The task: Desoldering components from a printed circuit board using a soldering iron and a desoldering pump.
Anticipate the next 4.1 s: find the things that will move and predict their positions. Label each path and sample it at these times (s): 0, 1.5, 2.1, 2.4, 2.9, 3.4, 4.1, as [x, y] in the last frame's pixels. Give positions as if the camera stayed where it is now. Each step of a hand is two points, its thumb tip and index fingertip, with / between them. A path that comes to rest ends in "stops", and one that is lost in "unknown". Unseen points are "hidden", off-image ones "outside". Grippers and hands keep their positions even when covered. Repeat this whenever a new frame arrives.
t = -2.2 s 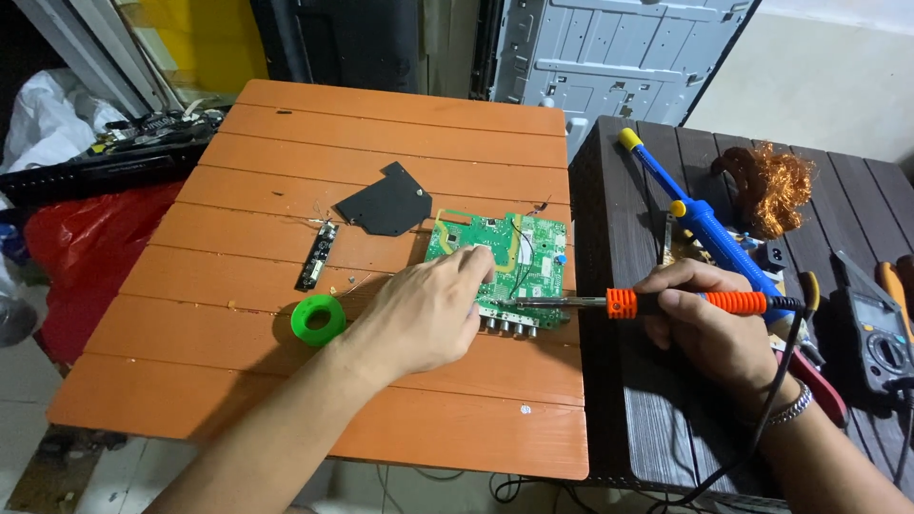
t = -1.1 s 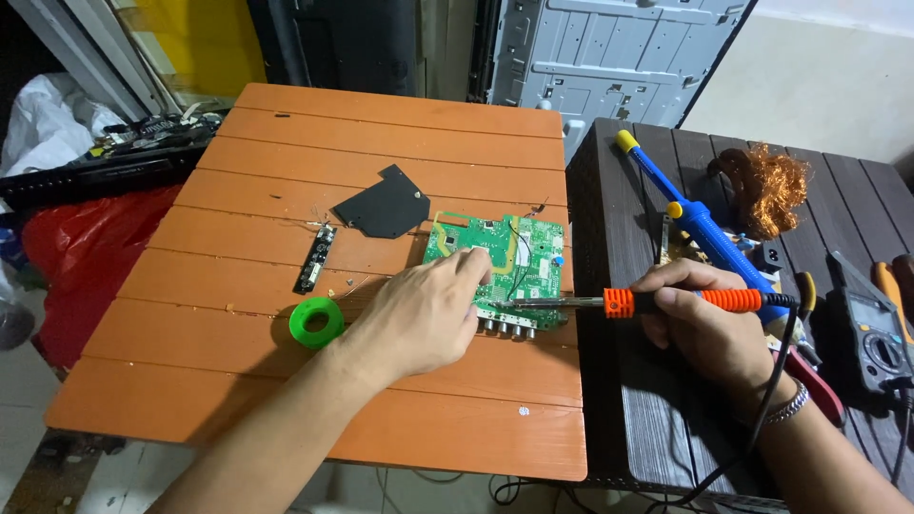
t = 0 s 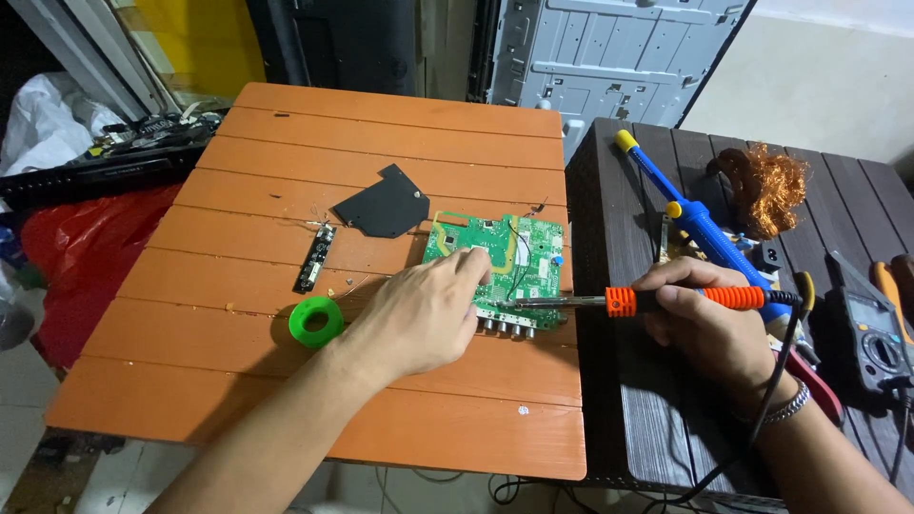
blue solder wire spool with yellow label: hidden [455, 343] [477, 350] [476, 351] [471, 341] [422, 307] [363, 265]
left hand: [464, 300]/[475, 287] [467, 281]/[474, 273] [483, 282]/[483, 276] [482, 281]/[482, 275] [465, 274]/[475, 266] [408, 233]/[396, 219] [480, 333]/[465, 263]

